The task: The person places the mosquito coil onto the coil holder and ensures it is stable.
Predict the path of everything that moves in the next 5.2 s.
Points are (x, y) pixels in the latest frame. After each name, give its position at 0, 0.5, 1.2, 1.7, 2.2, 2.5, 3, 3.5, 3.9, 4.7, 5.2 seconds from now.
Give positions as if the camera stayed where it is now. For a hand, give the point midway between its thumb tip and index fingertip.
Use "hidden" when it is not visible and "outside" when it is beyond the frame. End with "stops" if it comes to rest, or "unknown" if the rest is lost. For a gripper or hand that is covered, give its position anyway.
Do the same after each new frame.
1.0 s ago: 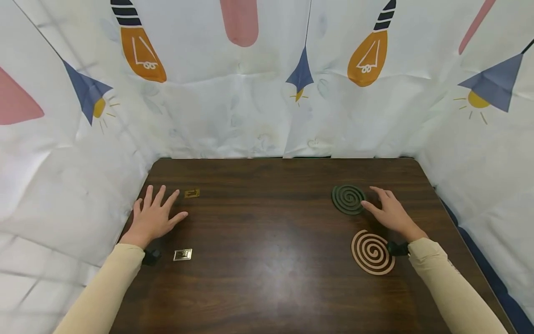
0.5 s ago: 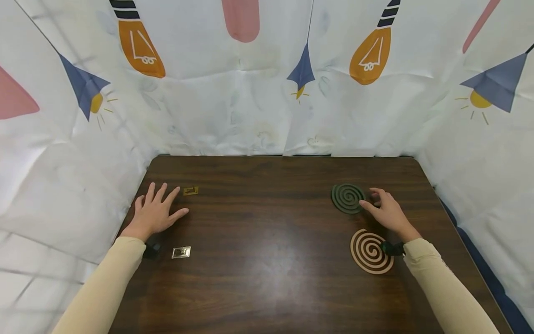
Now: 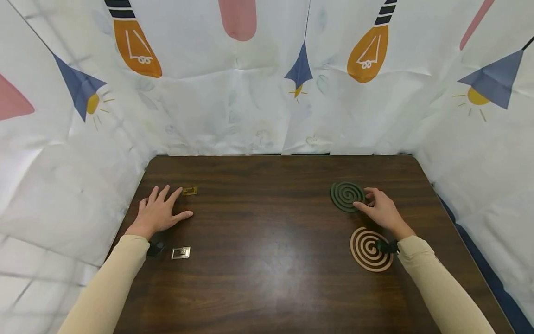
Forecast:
green mosquito coil: (347, 196) (347, 196) (347, 196) (347, 198) (344, 200) (343, 201) (343, 203) (343, 203) (343, 200) (341, 195) (336, 193)
right hand: (354, 197) (353, 192) (350, 192) (350, 193) (345, 196) (345, 197) (343, 197) (342, 199) (341, 196) (340, 192) (335, 189)

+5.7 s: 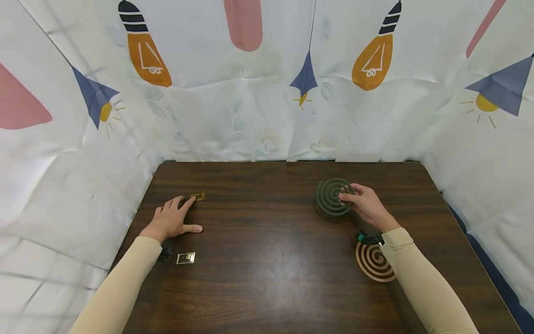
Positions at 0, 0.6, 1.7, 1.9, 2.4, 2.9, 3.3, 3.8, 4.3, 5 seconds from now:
green mosquito coil: (335, 197) (325, 194) (305, 193) (302, 192) (294, 191) (286, 190) (280, 189) (272, 188) (266, 187) (255, 190)
right hand: (333, 192) (323, 189) (302, 190) (300, 190) (292, 187) (283, 186) (276, 185) (270, 184) (263, 184) (251, 186)

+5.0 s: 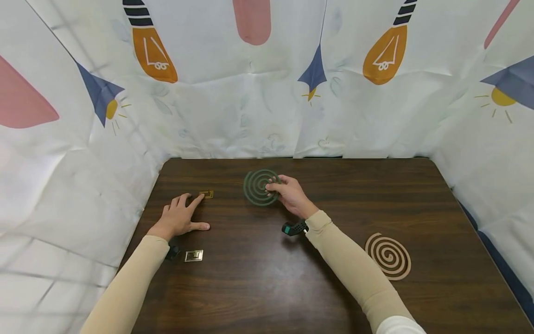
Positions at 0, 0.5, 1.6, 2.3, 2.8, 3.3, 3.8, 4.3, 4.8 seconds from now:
green mosquito coil: (262, 187) (254, 187) (238, 189) (227, 191) (221, 193) (216, 193) (210, 193) (205, 194) (204, 193)
right hand: (259, 184) (250, 184) (234, 186) (222, 188) (216, 189) (210, 191) (206, 191) (201, 188) (201, 187)

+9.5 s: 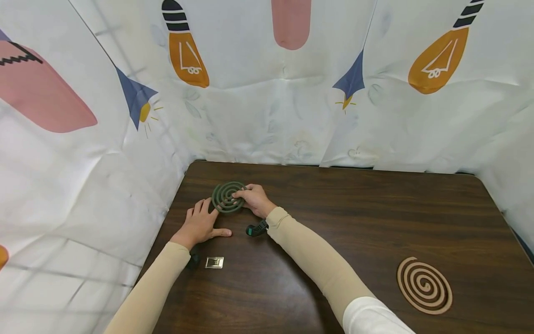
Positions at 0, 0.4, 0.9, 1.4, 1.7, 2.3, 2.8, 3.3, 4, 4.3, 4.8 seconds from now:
right hand: (226, 194) (225, 194) (225, 195) (225, 196) (224, 196) (227, 197) (226, 198) (240, 188) (257, 183) (265, 183) (278, 180)

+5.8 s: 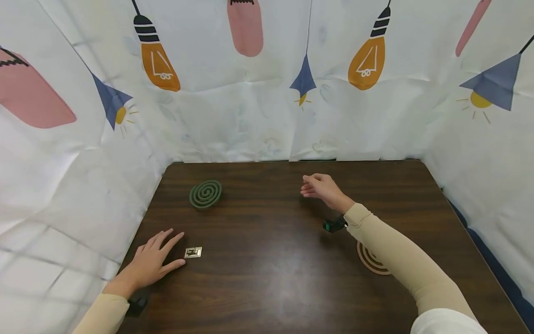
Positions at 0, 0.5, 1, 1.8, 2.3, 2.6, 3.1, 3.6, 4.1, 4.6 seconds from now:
tan mosquito coil: (378, 252) (378, 252) (378, 252) (378, 252) (378, 252) (378, 252) (380, 251) (381, 251) (377, 246) (375, 240)
left hand: (173, 250) (179, 261) (184, 267) (185, 262) (189, 257) (191, 254) (187, 257) stops
right hand: (296, 181) (322, 188) (350, 193) (377, 215) (381, 233) (380, 240) (380, 243) (381, 243) (377, 240) (375, 233)

